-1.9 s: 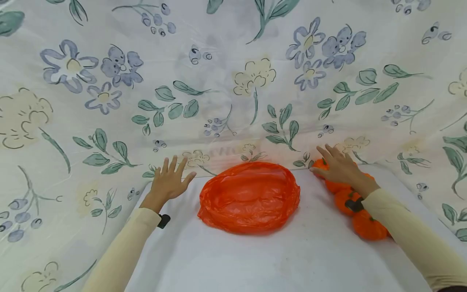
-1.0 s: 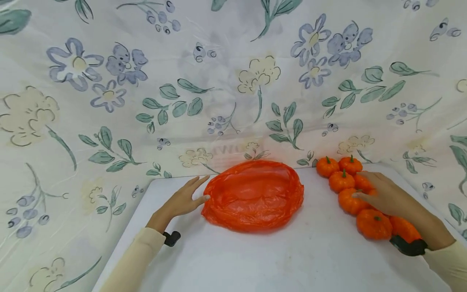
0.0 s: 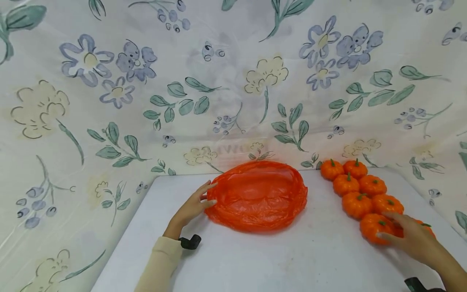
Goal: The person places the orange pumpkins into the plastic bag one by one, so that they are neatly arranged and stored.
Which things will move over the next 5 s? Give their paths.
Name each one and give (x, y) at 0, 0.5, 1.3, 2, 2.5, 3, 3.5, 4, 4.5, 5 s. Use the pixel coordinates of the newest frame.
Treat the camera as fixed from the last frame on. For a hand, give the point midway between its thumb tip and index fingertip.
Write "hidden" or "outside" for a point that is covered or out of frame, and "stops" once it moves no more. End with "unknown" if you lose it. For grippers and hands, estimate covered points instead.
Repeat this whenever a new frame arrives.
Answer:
small orange pumpkin: (377, 229) (378, 228) (377, 228) (380, 226) (360, 207) (329, 193) (298, 177) (270, 179) (254, 186) (253, 184)
left hand: (206, 192) (209, 193) (210, 194) (211, 193) (212, 194) (213, 194) (214, 195) stops
right hand: (364, 223) (362, 227) (363, 227) (367, 222) (348, 207) (315, 192) (285, 176) (258, 178) (241, 184) (240, 180)

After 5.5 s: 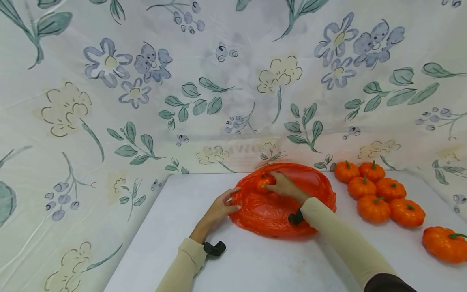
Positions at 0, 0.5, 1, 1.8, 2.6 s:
right hand: (251, 179) (251, 180) (250, 180) (257, 180) (302, 181)

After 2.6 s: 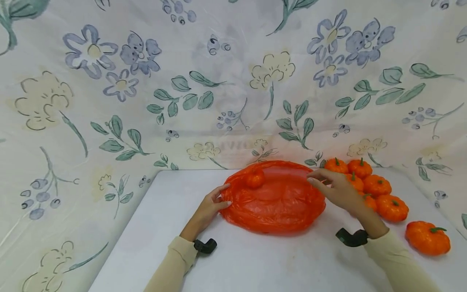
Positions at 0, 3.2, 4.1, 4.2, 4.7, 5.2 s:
small orange pumpkin: (428, 238) (424, 233) (380, 210) (370, 205) (333, 186) (308, 175)
right hand: (293, 179) (414, 222) (370, 209) (362, 205) (325, 185) (298, 173)

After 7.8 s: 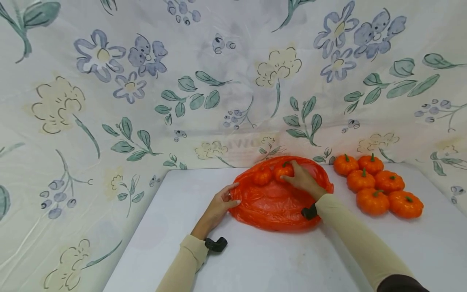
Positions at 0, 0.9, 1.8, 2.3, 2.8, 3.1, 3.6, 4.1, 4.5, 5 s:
right hand: (272, 169) (272, 170) (277, 171) (293, 172) (334, 173) (359, 174) (386, 178) (397, 190) (394, 195) (394, 196)

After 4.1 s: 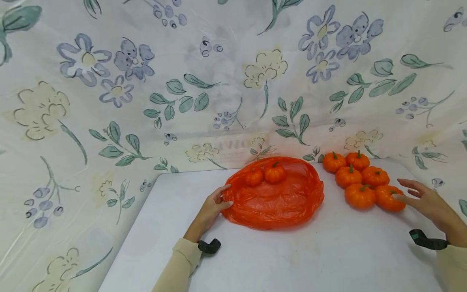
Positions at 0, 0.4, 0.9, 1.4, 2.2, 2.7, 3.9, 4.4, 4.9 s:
small orange pumpkin: (390, 198) (389, 198) (390, 198) (390, 196) (386, 179) (356, 174) (278, 169) (260, 176) (249, 182)
right hand: (382, 185) (380, 190) (379, 191) (381, 190) (377, 175) (347, 171) (269, 166) (247, 173) (236, 179)

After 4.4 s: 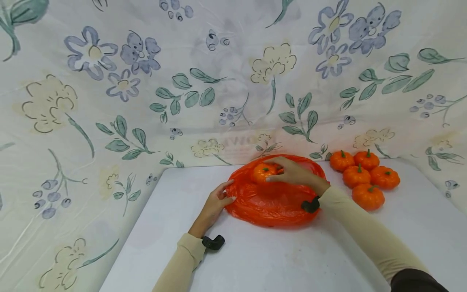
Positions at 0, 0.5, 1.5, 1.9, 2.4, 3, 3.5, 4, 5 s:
small orange pumpkin: (265, 174) (254, 179) (249, 186) stops
right hand: (252, 171) (241, 176) (236, 184) (237, 184) (237, 184) (240, 180) (265, 168) (306, 169) (359, 185)

